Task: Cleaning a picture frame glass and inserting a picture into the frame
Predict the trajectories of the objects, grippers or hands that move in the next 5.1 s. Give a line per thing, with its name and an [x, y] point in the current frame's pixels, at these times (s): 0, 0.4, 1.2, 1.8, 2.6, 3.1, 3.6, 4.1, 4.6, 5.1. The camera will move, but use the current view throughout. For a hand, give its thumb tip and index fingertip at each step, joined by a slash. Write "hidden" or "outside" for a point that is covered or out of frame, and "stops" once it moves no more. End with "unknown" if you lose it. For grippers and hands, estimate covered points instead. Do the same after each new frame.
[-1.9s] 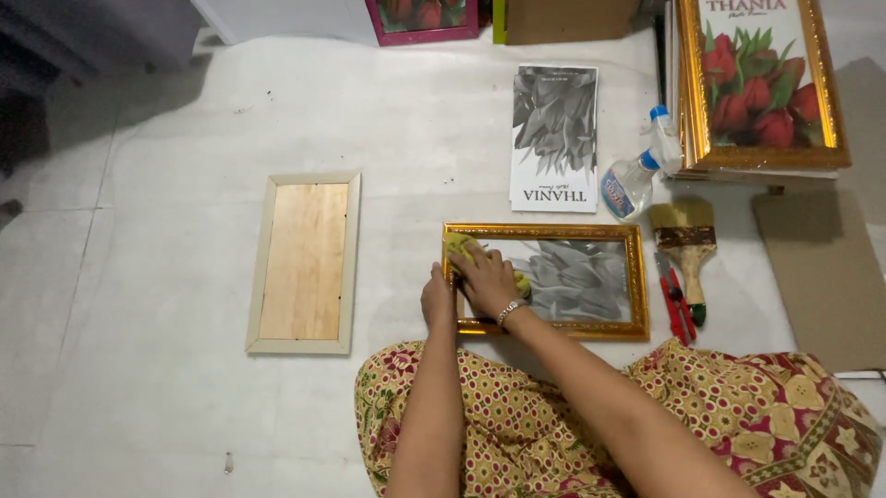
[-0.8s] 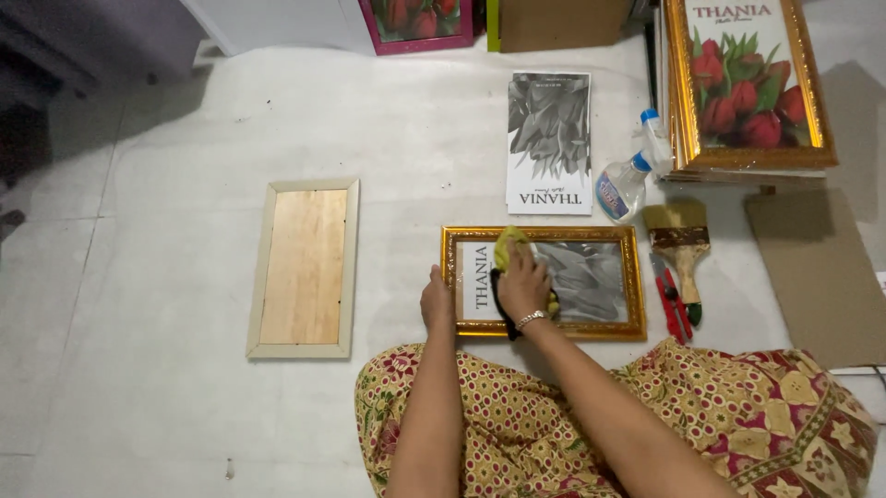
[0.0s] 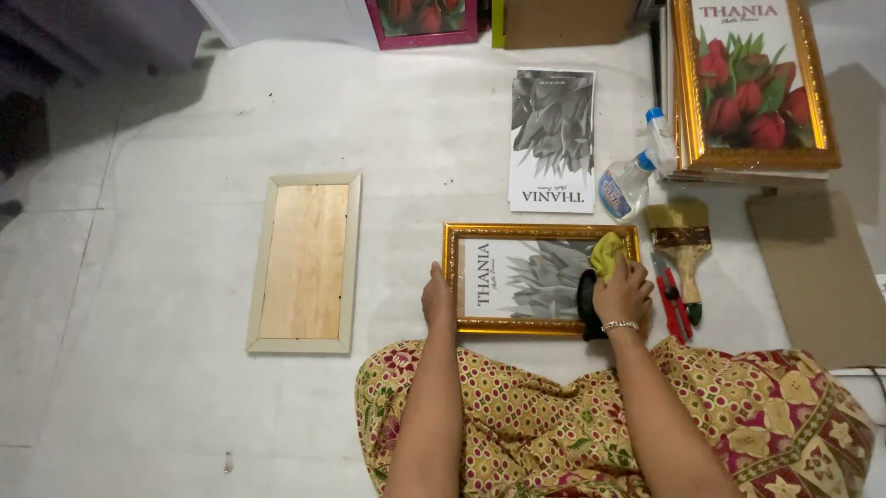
yellow and black cleaning cloth: [602, 270] [532, 271] [591, 300] [477, 307] [557, 298] [474, 276] [606, 258] [473, 269] [532, 250] [585, 256]
right hand: [601, 280]/[617, 256] [530, 285]/[538, 255] [599, 307]/[586, 291] [475, 313]/[456, 298] [565, 297]/[551, 286] [483, 285]/[465, 274] [616, 262]/[607, 239] [471, 281]/[459, 261] [539, 257]/[528, 230] [582, 262]/[591, 236]

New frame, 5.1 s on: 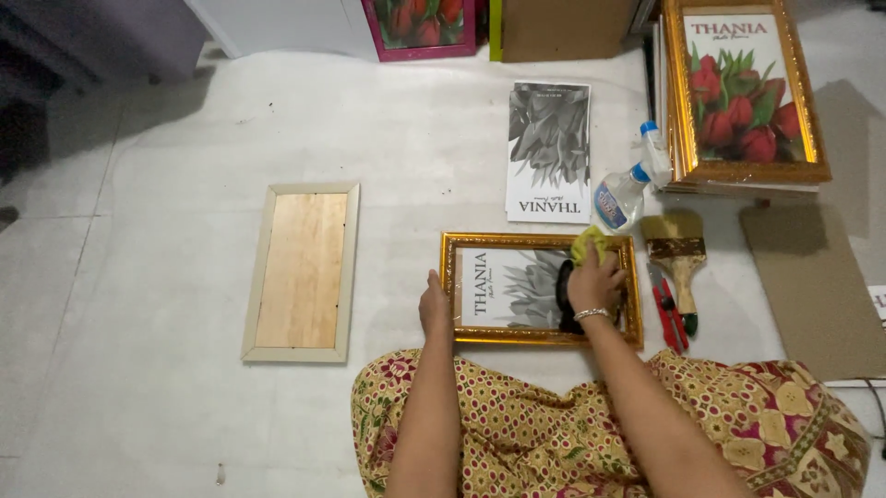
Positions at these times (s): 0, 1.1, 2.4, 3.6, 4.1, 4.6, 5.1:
yellow and black cleaning cloth: [583, 263] [476, 319] [542, 249] [563, 297] [572, 269] [576, 308] [579, 276]
right hand: [580, 269]/[588, 243] [484, 334]/[468, 322] [550, 251]/[532, 232] [574, 305]/[561, 291] [585, 272]/[573, 259] [583, 310]/[576, 294] [594, 275]/[586, 261]

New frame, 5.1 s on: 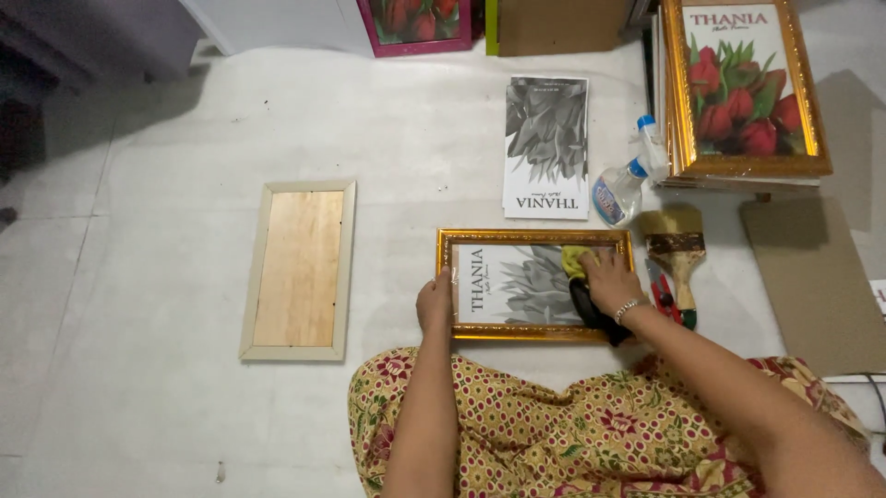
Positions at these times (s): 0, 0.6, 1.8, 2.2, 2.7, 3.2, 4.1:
yellow and black cleaning cloth: [579, 275] [598, 322] [605, 324] [597, 264] [604, 325] [588, 255] [564, 257]
right hand: [594, 275]/[586, 261] [608, 316]/[598, 303] [616, 321]/[607, 303] [609, 262]/[603, 246] [614, 327]/[609, 308] [600, 260]/[597, 235] [576, 262]/[564, 238]

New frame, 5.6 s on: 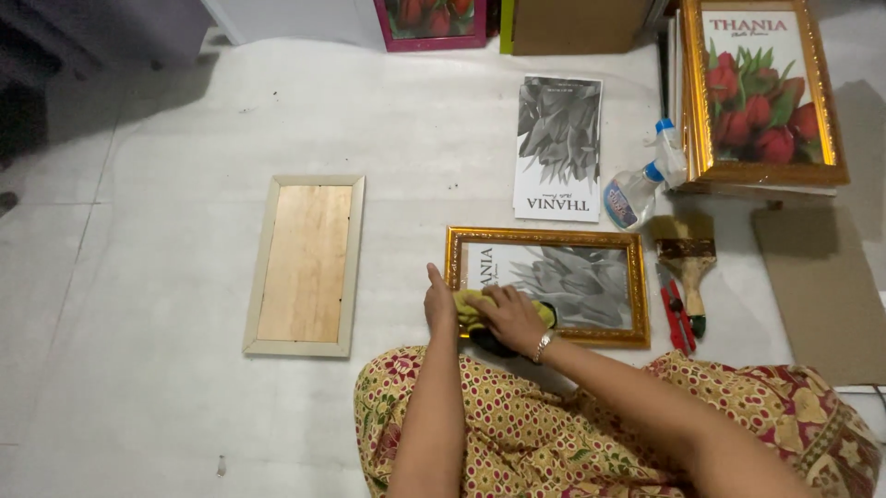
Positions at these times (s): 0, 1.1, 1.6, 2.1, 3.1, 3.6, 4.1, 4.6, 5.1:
yellow and black cleaning cloth: [480, 313] [462, 266] [518, 260] [572, 267] [592, 289] [470, 309] [603, 320] [500, 317] [527, 316]
left hand: [432, 261]/[450, 286] [419, 260]/[444, 282] [449, 274]/[453, 285] [447, 275]/[453, 287] [442, 277]/[452, 286] stops
right hand: [485, 317]/[469, 297] [470, 273]/[463, 253] [527, 266]/[520, 245] [560, 275]/[575, 257] [592, 300]/[596, 280] [478, 320]/[465, 305] [606, 315]/[595, 312] [509, 319]/[496, 312] [538, 317]/[526, 312]

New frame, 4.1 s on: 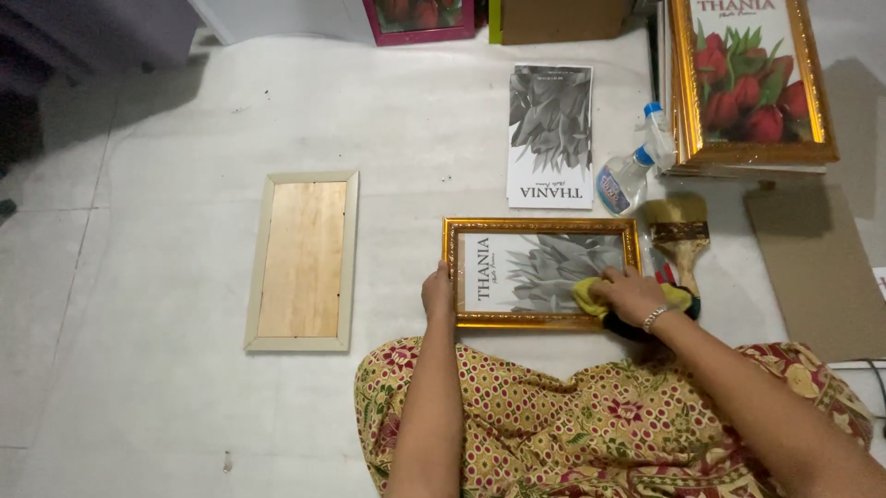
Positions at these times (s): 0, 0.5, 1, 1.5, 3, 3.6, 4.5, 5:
yellow and black cleaning cloth: [604, 302] [502, 301] [529, 299] [591, 287] [581, 264] [534, 268] [536, 298] [573, 291]
gold picture frame with black-and-white tulip print: [543, 274] [543, 275] [539, 275] [533, 274] [580, 285] stops
left hand: [444, 261]/[454, 272] [444, 263]/[452, 272] [441, 264]/[449, 275] [438, 262]/[446, 274] [487, 269]/[489, 281] [481, 271]/[482, 281] [486, 264]/[489, 276] [486, 262]/[487, 275]
right hand: [606, 296]/[595, 294] [511, 303]/[498, 296] [539, 299]/[528, 295] [602, 286]/[585, 275] [565, 283]/[581, 252] [540, 278]/[524, 260] [550, 309]/[538, 287] [588, 261]/[583, 255]

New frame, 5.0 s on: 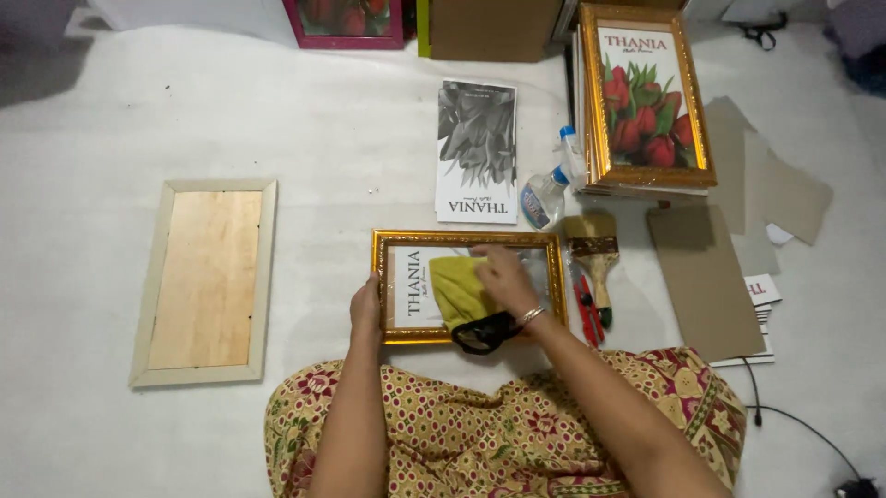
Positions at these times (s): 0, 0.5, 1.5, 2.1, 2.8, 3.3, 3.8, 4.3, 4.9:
yellow and black cleaning cloth: [465, 297] [409, 294] [505, 253] [426, 291] [494, 281] [494, 281] [494, 281] [495, 267] [421, 255]
left hand: [378, 270]/[382, 283] [363, 268]/[378, 285] [380, 274]/[390, 287] [377, 278]/[389, 289] [372, 275]/[385, 283] [370, 276]/[382, 283] [387, 278]/[378, 282] [535, 280]/[516, 247] [429, 256]/[409, 223]
right hand: [478, 268]/[475, 261] [400, 312]/[383, 302] [501, 261]/[500, 236] [429, 310]/[412, 285] [569, 265]/[575, 261] [560, 251]/[554, 262] [560, 249]/[561, 261] [559, 251]/[560, 262] [553, 247]/[551, 258]

